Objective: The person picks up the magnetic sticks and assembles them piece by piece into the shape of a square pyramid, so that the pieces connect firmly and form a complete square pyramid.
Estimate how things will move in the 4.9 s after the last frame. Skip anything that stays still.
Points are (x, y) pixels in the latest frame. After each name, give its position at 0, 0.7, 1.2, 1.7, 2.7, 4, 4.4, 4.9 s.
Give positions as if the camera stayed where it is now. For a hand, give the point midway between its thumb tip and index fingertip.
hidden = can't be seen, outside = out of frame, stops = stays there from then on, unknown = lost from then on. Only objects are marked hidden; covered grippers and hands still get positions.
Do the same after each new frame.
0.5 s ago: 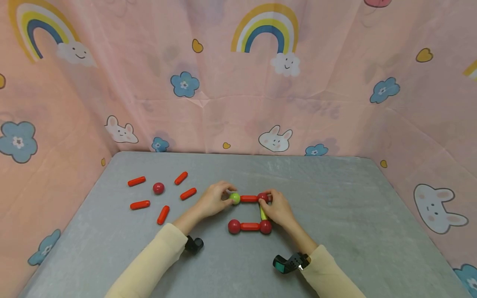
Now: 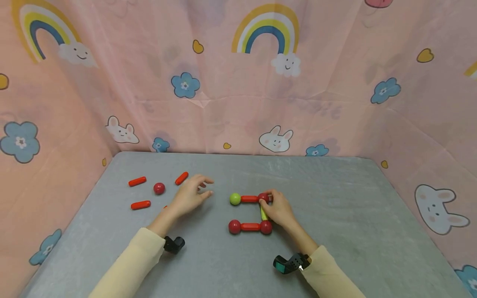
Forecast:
red magnetic stick: (189, 194) (189, 194) (190, 193) (191, 192) (215, 203) (228, 206) (230, 206) (233, 209)
left hand: (220, 187) (199, 187) (200, 192) (201, 191) (225, 203) (237, 205) (238, 205) (240, 206)

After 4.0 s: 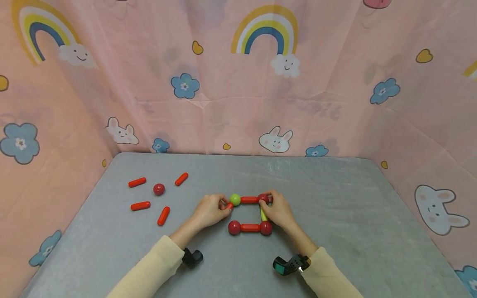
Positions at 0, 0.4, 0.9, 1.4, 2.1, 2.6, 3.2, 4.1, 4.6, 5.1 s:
red magnetic stick: (163, 216) (163, 216) (163, 216) (163, 216) (163, 216) (163, 216) (163, 216) (164, 216) (164, 216) (179, 209)
left hand: (236, 206) (237, 206) (240, 207) (242, 208) (242, 207) (229, 203) (189, 199) (174, 211) (177, 211) (189, 204)

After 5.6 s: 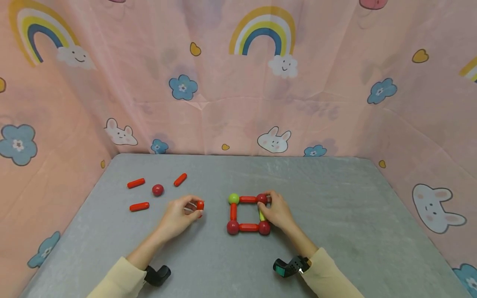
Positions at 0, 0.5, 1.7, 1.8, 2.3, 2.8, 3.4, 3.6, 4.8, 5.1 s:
green magnetic ball: (234, 199) (234, 199) (234, 199) (234, 199) (234, 199) (234, 199) (233, 198) (231, 199) (221, 214) (221, 213)
red magnetic stick: (200, 207) (218, 208) (233, 219) (233, 219) (234, 220) (234, 220) (233, 220) (234, 221) (248, 223) (248, 223)
left hand: (210, 207) (228, 208) (243, 218) (243, 218) (231, 208) (240, 198) (244, 196) (242, 197) (231, 211) (228, 209)
right hand: (268, 199) (267, 199) (267, 199) (267, 198) (271, 202) (269, 213) (268, 216) (268, 215) (266, 204) (265, 204)

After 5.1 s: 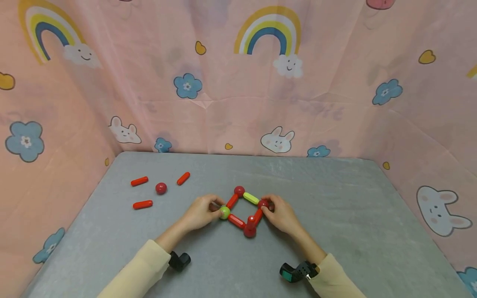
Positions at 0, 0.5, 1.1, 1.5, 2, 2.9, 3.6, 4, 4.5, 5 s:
red magnetic stick: (183, 178) (183, 178) (183, 178) (185, 177) (188, 178) (204, 180) (219, 195) (223, 202) stops
left hand: (231, 208) (215, 184) (200, 169) (196, 172) (195, 176) (214, 181) (229, 196) (233, 202) (233, 204) (231, 212)

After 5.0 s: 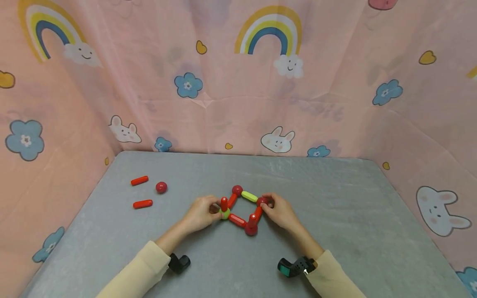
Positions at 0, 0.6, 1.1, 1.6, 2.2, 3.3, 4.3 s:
green magnetic ball: (225, 214) (233, 224) (236, 228) (236, 228) (236, 228) (252, 230) (253, 231)
red magnetic stick: (238, 220) (248, 223) (252, 223) (252, 223) (252, 223) (239, 220) (239, 221)
red magnetic stick: (253, 220) (265, 215) (268, 214) (268, 214) (268, 214) (269, 199) (269, 198)
red magnetic stick: (224, 204) (231, 214) (236, 218) (236, 218) (235, 218) (252, 222) (253, 222)
left hand: (231, 212) (238, 221) (237, 222) (233, 198) (240, 196) (236, 210) (219, 203)
right hand: (268, 200) (266, 194) (267, 193) (275, 208) (270, 216) (275, 203) (273, 204)

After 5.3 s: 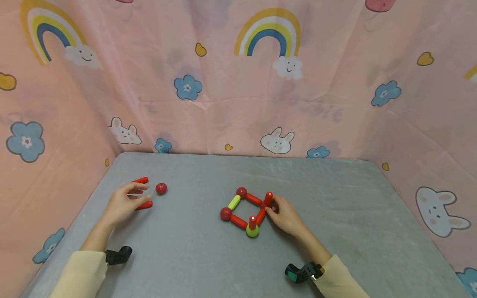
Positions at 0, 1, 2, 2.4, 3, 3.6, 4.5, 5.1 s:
green magnetic ball: (253, 231) (253, 231) (253, 231) (253, 231) (253, 231) (253, 231) (253, 229) (261, 223)
red magnetic stick: (268, 199) (268, 199) (268, 199) (268, 199) (268, 199) (268, 199) (267, 196) (262, 188)
red magnetic stick: (253, 223) (253, 223) (253, 223) (253, 223) (253, 223) (253, 223) (253, 221) (262, 214)
red magnetic stick: (144, 205) (143, 204) (168, 193) (192, 198) (216, 201) (225, 204) (225, 205) (230, 213)
left hand: (158, 191) (157, 203) (178, 194) (202, 198) (227, 201) (236, 204) (233, 210) (237, 218)
right hand: (273, 205) (272, 205) (273, 205) (272, 205) (273, 206) (272, 205) (272, 202) (268, 194)

